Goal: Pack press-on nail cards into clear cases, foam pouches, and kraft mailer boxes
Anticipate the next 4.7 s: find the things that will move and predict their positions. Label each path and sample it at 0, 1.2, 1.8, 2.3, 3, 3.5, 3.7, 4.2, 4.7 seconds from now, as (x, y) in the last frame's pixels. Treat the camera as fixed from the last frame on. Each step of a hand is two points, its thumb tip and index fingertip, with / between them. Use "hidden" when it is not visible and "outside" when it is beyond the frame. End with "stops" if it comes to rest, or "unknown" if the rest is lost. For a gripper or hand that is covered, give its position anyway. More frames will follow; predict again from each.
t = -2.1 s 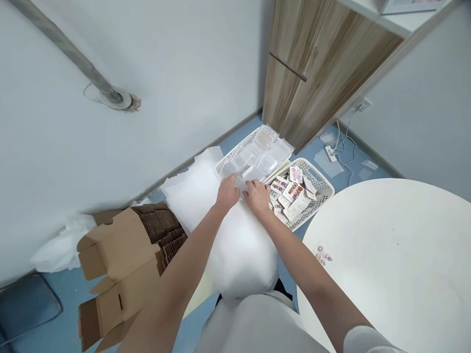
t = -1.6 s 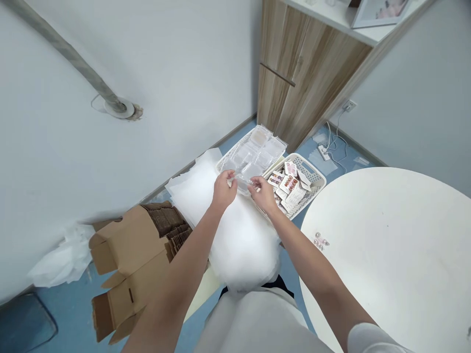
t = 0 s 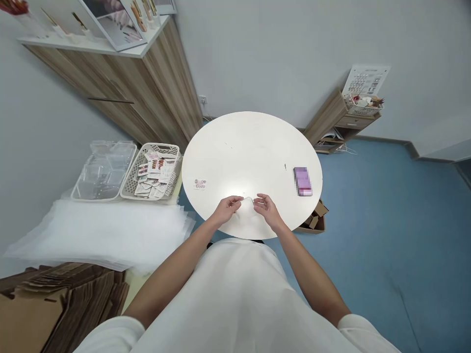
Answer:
clear plastic hinged case: (247, 206) (261, 200) (261, 202) (263, 198) (257, 201) (256, 198) (256, 198) stops
left hand: (242, 204)/(243, 200) (262, 212)/(254, 190) (262, 212)/(255, 192) (261, 214)/(256, 196) (256, 215)/(249, 199) unknown
right hand: (255, 208)/(256, 197) (271, 212)/(269, 200) (269, 211)/(268, 200) (272, 187)/(268, 190) (265, 210)/(264, 200) (262, 209)/(262, 200) (262, 209)/(263, 199) (251, 202)/(252, 193) (207, 193)/(208, 180)

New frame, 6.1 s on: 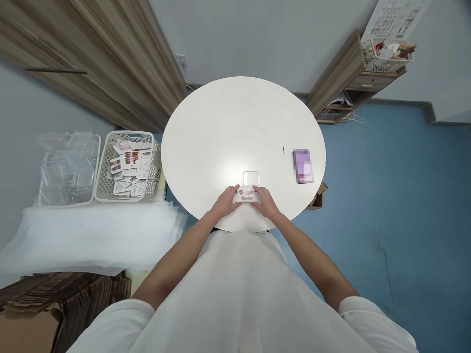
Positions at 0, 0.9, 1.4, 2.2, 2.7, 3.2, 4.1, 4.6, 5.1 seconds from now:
clear plastic hinged case: (251, 183) (251, 189) (252, 190) (258, 195) (260, 192) (260, 194) (239, 191) (194, 183) (180, 171)
press-on nail card: (247, 195) (252, 195) (253, 196) (259, 196) (261, 193) (260, 196) (239, 192) (194, 183) hidden
left hand: (240, 203)/(240, 187) (245, 203)/(244, 194) (245, 201)/(243, 194) (251, 200)/(249, 194) (251, 198)/(250, 192) (254, 202)/(251, 197) (233, 201)/(230, 192) (191, 191)/(188, 183) (176, 179)/(174, 173)
right hand: (251, 203)/(252, 187) (259, 203)/(259, 187) (260, 201)/(260, 187) (270, 187)/(266, 184) (269, 196)/(270, 185) (267, 197)/(269, 187) (247, 197)/(248, 187) (199, 190)/(204, 178) (185, 181)/(187, 172)

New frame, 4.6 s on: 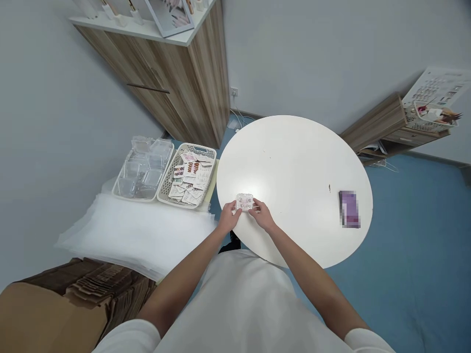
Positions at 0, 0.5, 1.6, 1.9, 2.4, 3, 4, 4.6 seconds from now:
clear plastic hinged case: (244, 202) (232, 187) stops
press-on nail card: (244, 202) hidden (231, 187) stops
white foam pouch: (140, 232) (140, 232) (140, 232) (140, 232) (140, 232) (143, 235) (126, 236) (134, 239)
left hand: (240, 209)/(237, 200) (228, 194)/(225, 187) (229, 211)/(223, 202) (229, 235)/(224, 226) (201, 253)/(196, 243) (179, 243)/(175, 233) (160, 240)/(163, 233) (174, 240)/(167, 233)
right hand: (250, 210)/(253, 199) (236, 197)/(237, 189) (251, 220)/(251, 211) (250, 231)/(247, 224) (219, 238)/(216, 233) (175, 230)/(173, 216) (158, 234)/(155, 227) (167, 219)/(168, 221)

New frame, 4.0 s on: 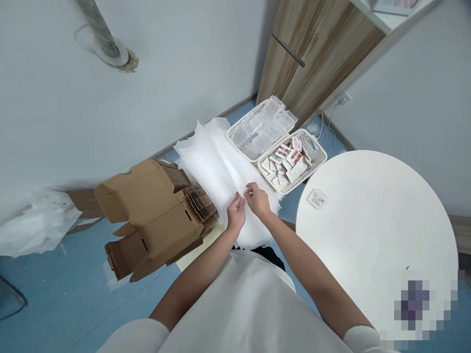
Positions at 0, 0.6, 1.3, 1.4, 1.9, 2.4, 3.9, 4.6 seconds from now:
clear plastic hinged case: (316, 199) (316, 199) (316, 199) (316, 199) (316, 199) (316, 199) (325, 210) (348, 275)
press-on nail card: (316, 199) (316, 199) (316, 199) (316, 199) (316, 199) (316, 199) (325, 210) (348, 276)
white foam pouch: (224, 178) (229, 185) (336, 227) (347, 242) (347, 257) (351, 251) (350, 247) (350, 247)
left hand: (243, 200)/(244, 194) (251, 207)/(246, 196) (316, 241)/(307, 216) (327, 250)/(320, 223) (328, 259)/(331, 248) (330, 267)/(339, 258) (316, 211)/(316, 202) (338, 276)/(343, 269)
right hand: (247, 194)/(246, 187) (261, 189)/(259, 190) (361, 268)/(364, 264) (365, 282)/(368, 278) (360, 294)/(354, 283) (353, 288)/(352, 274) (330, 223)/(331, 214) (351, 293)/(352, 277)

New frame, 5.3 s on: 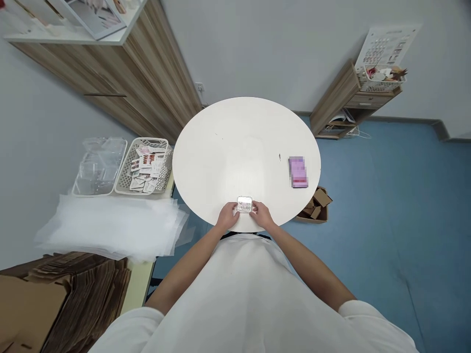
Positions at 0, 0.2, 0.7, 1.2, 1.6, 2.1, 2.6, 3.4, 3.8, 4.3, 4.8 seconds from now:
white foam pouch: (244, 178) (244, 178) (242, 182) (243, 190) (242, 194) (241, 189) (241, 188) (242, 199) (239, 199) stops
left hand: (238, 214)/(238, 205) (239, 219)/(240, 203) (237, 222)/(241, 206) (232, 220)/(239, 211) (232, 213)/(237, 208) (230, 198)/(231, 199) (235, 210)/(239, 199) (234, 220)/(238, 210) (230, 208)/(232, 204) (223, 200)/(221, 202) (221, 199)/(220, 197)
right hand: (252, 215)/(251, 202) (247, 221)/(246, 204) (248, 215)/(245, 210) (245, 227)/(244, 212) (248, 214)/(245, 209) (247, 198)/(247, 201) (250, 198)/(250, 199) (246, 224)/(244, 214) (247, 208)/(246, 205) (246, 199)/(247, 197) (250, 197)/(251, 193)

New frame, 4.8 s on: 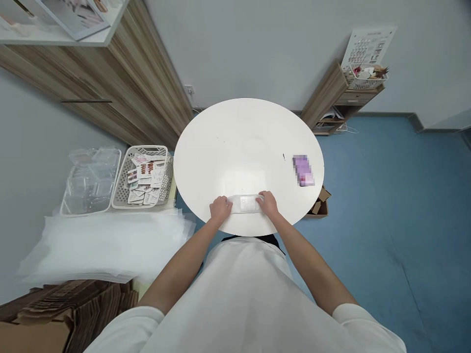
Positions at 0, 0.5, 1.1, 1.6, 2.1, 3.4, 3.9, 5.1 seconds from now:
left hand: (230, 203)/(227, 201) (249, 217)/(252, 205) (249, 220)/(252, 204) (249, 219)/(252, 202) (238, 218)/(230, 205) (248, 218)/(250, 209) (247, 214)/(247, 202) (242, 205)/(239, 203)
right hand: (259, 199)/(259, 194) (263, 208)/(273, 201) (261, 202)/(264, 199) (255, 204)/(252, 201) (254, 210)/(250, 197) (251, 204)/(249, 203) (250, 215)/(247, 202) (253, 202)/(256, 198)

